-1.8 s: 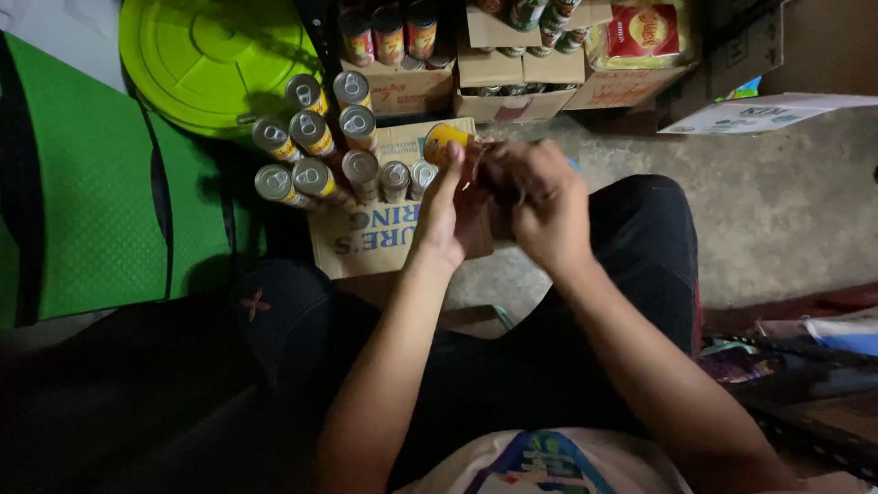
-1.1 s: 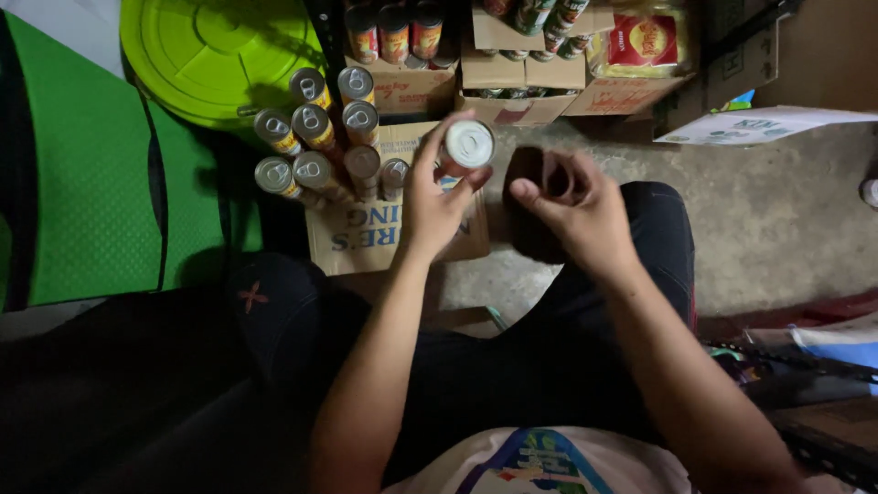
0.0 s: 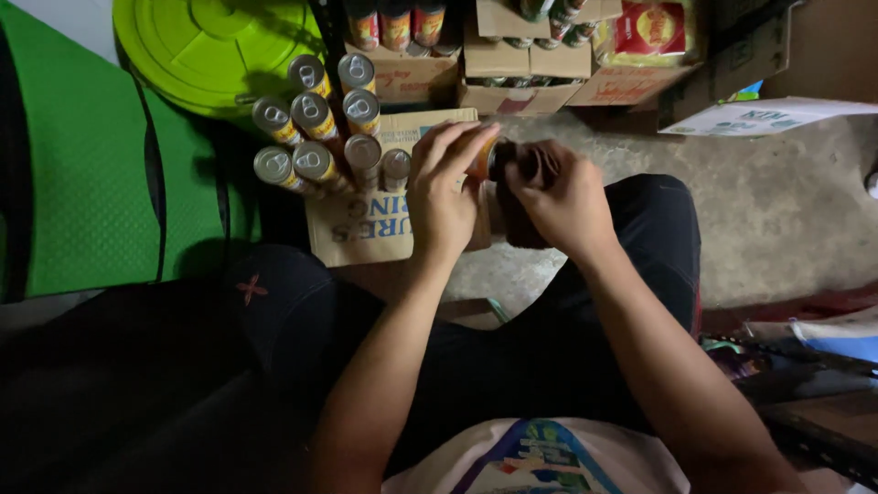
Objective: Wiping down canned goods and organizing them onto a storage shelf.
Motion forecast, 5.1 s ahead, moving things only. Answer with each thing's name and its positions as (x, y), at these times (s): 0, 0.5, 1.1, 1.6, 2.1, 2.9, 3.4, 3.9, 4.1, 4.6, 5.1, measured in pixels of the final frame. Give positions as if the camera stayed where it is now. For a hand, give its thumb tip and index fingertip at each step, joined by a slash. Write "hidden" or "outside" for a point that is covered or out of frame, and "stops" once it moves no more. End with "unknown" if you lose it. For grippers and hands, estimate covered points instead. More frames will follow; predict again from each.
dark brown cloth: (525, 189) (571, 215) (602, 205) (759, 66) outside outside outside (534, 172) (507, 179) (505, 164) (495, 163)
yellow-orange labeled can: (486, 158) (522, 181) (588, 157) outside outside outside outside hidden hidden hidden hidden
yellow-orange labeled can: (357, 74) (357, 74) (357, 74) (357, 74) (357, 74) (357, 74) (357, 74) (357, 74) (357, 74) (360, 63) (364, 49)
left hand: (483, 175)/(498, 121) (533, 206)/(511, 158) (566, 190)/(544, 147) (700, 51)/outside outside outside outside (512, 145)/(522, 123) (446, 158)/(455, 136) (361, 110)/(343, 90) (364, 62)/(355, 22)
right hand: (511, 174)/(526, 173) (554, 184)/(559, 179) (565, 186)/(580, 162) (732, 31)/outside outside outside outside (562, 118)/(530, 138) (514, 137)/(495, 159) (522, 140)/(510, 137) (522, 135)/(503, 132)

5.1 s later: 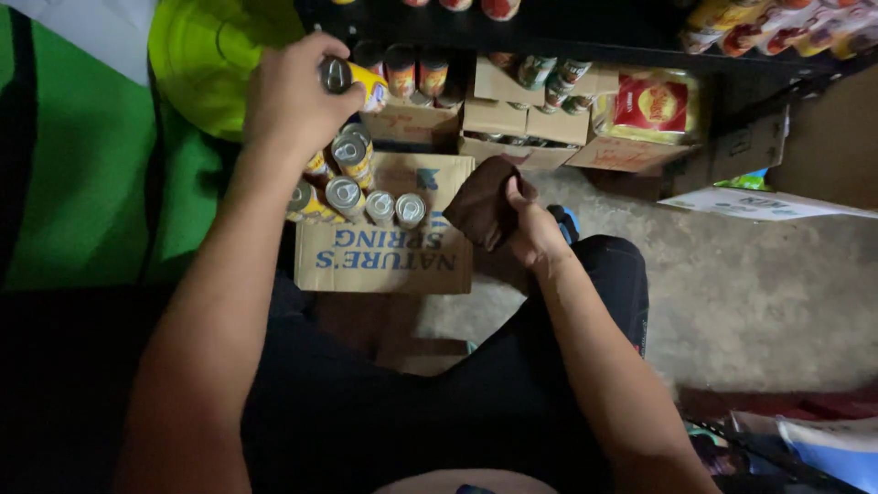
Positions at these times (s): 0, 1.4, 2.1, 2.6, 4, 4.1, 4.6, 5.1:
dark brown cloth: (484, 203) (423, 214) (407, 224) (400, 213) (404, 218) (400, 229) (437, 241) (455, 237)
yellow-orange labeled can: (353, 84) hidden (421, 172) (408, 172) (422, 171) (415, 173) (403, 178) (419, 176)
left hand: (350, 96)/(345, 58) (415, 177)/(442, 184) (420, 193)/(440, 189) (399, 177)/(423, 169) (387, 170)/(422, 167) (392, 175)/(423, 174) (367, 159)/(403, 161) (399, 173)/(422, 166)
right hand: (513, 180)/(496, 173) (446, 241)/(411, 173) (420, 280)/(383, 211) (424, 271)/(376, 201) (434, 257)/(398, 189) (438, 281)/(395, 214) (464, 254)/(451, 244) (445, 224)/(436, 217)

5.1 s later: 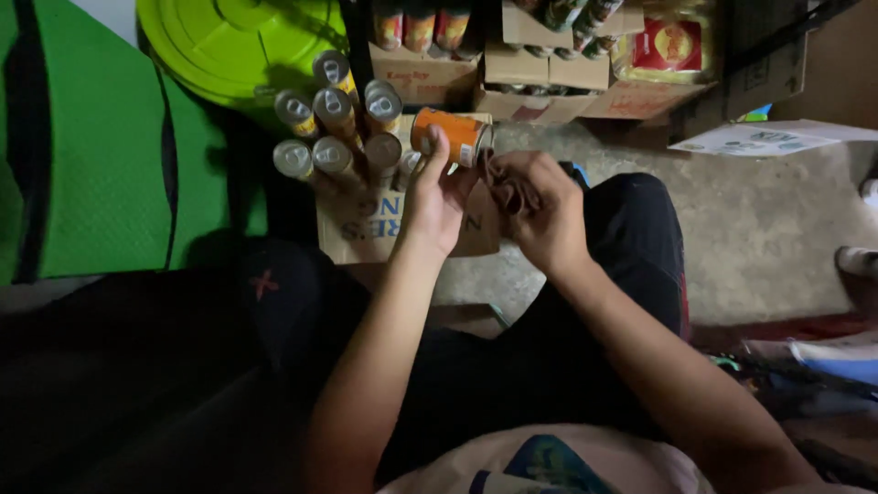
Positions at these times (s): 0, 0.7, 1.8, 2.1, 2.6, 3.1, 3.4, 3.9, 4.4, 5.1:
dark brown cloth: (510, 188) (504, 162) (510, 181) (498, 183) (493, 184) (488, 186) (492, 167) (501, 191) (543, 201) (547, 225)
yellow-orange labeled can: (450, 137) (447, 149) (478, 151) (480, 153) (463, 150) (461, 148) (461, 158) (467, 156) (468, 140) (504, 162)
left hand: (437, 132)/(450, 128) (432, 134)/(443, 133) (503, 174)/(485, 118) (493, 167)/(491, 131) (457, 159)/(479, 116) (458, 146)/(475, 115) (485, 169)/(481, 140) (474, 183)/(478, 128) (501, 161)/(457, 105) (471, 164)/(483, 155)
right hand: (499, 176)/(491, 169) (493, 181)/(496, 140) (504, 177)/(503, 164) (499, 199)/(492, 165) (484, 180)/(478, 167) (472, 186)/(475, 165) (489, 165)/(483, 143) (492, 203)/(499, 172) (534, 147)/(531, 146) (512, 189)/(521, 165)

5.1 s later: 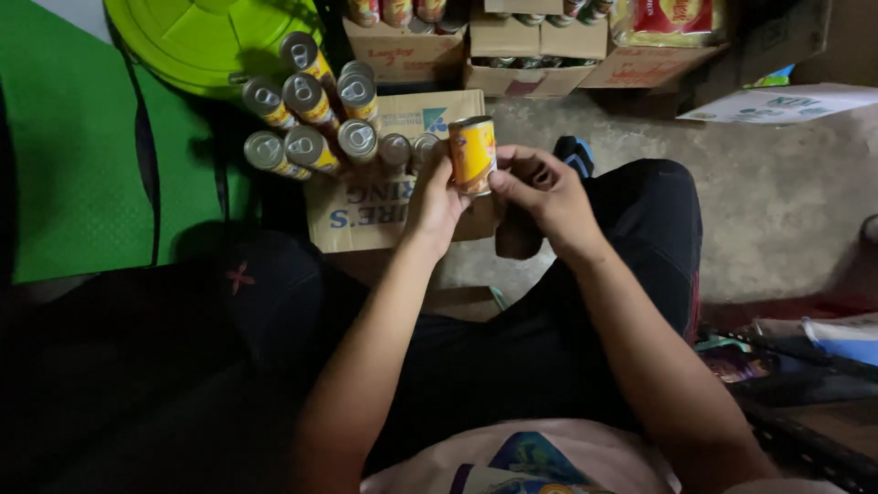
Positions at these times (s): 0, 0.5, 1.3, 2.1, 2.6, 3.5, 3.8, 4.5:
dark brown cloth: (523, 217) (543, 220) (589, 41) (561, 97) (462, 144) (462, 146) (450, 149) (387, 175)
yellow-orange labeled can: (472, 154) (519, 148) outside outside outside hidden hidden hidden
yellow-orange labeled can: (358, 93) (358, 93) (358, 93) (358, 93) (374, 101) (404, 116) (420, 154) (410, 122)
left hand: (447, 153)/(462, 142) (500, 164)/(492, 150) outside (530, 89)/(557, 35) (373, 88)/(370, 60) (407, 131)/(394, 78) (408, 125)/(412, 134) (375, 124)/(414, 135)
right hand: (483, 180)/(495, 153) (505, 194)/(522, 166) outside (537, 64)/(541, 66) (477, 112)/(469, 115) (467, 136)/(448, 129) (440, 141)/(440, 124) (414, 201)/(375, 153)

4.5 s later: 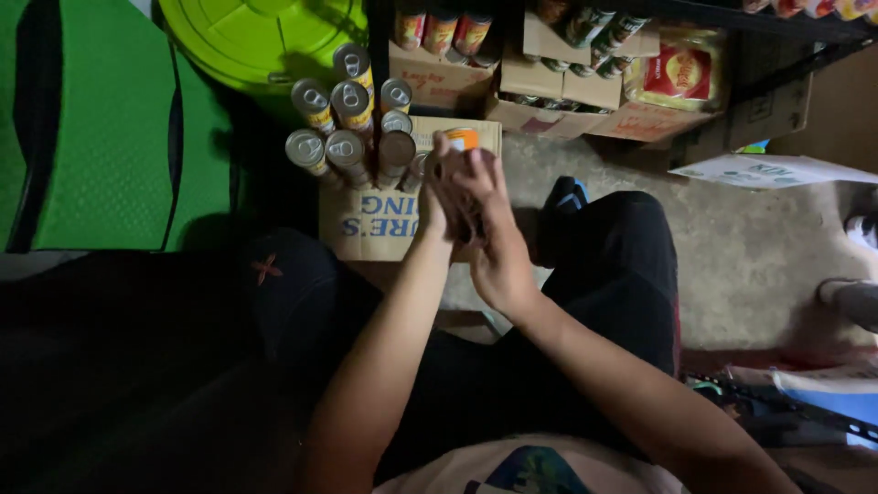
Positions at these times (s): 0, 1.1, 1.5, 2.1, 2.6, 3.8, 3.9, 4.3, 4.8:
dark brown cloth: (462, 192) (458, 187) (460, 176) (466, 197) (459, 176) (479, 174) (503, 141) (525, 214) (519, 203)
yellow-orange labeled can: (460, 144) (456, 141) (457, 142) (459, 143) (455, 130) (481, 169) (483, 172) (449, 158) (470, 156)
left hand: (426, 141)/(462, 156) (443, 135)/(465, 143) (439, 148)/(460, 137) (431, 132)/(461, 147) (454, 144)/(474, 151) (457, 171)/(481, 161) (469, 168)/(489, 151) (466, 144)/(475, 129) (467, 139)/(485, 128)
right hand: (480, 219)/(460, 170) (486, 237)/(457, 172) (483, 223)/(463, 149) (495, 240)/(463, 179) (486, 208)/(457, 147) (501, 203)/(510, 139) (513, 183)/(509, 107) (563, 220)/(553, 198) (519, 223)/(503, 190)

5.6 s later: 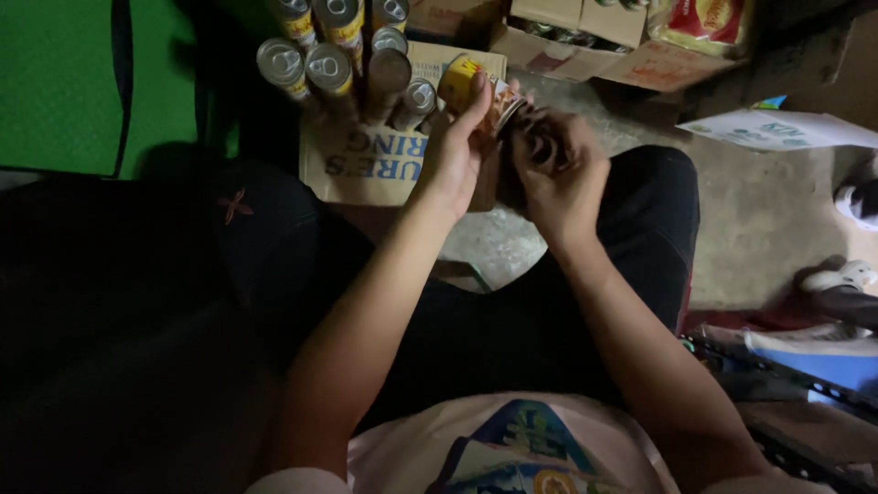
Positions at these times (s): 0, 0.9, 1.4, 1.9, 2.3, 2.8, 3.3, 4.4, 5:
dark brown cloth: (535, 151) (544, 169) (528, 152) (528, 157) (568, 182) (568, 203) (592, 189) (736, 19) (626, 83)
yellow-orange labeled can: (481, 93) (485, 81) (488, 97) (492, 115) (512, 109) (512, 133) (567, 127) outside hidden
left hand: (486, 95)/(494, 74) (515, 107)/(489, 76) (508, 134)/(520, 94) (471, 136)/(504, 88) (529, 131)/(526, 74) (501, 113)/(512, 115) (576, 162)/(538, 117) outside (515, 32)/(529, 13)
right hand: (521, 149)/(535, 119) (553, 142)/(559, 128) (530, 127)/(532, 112) (523, 139)/(528, 128) (570, 112)/(574, 129) (565, 162)/(571, 152) (568, 153)/(579, 140) outside (684, 23)/(634, 29)

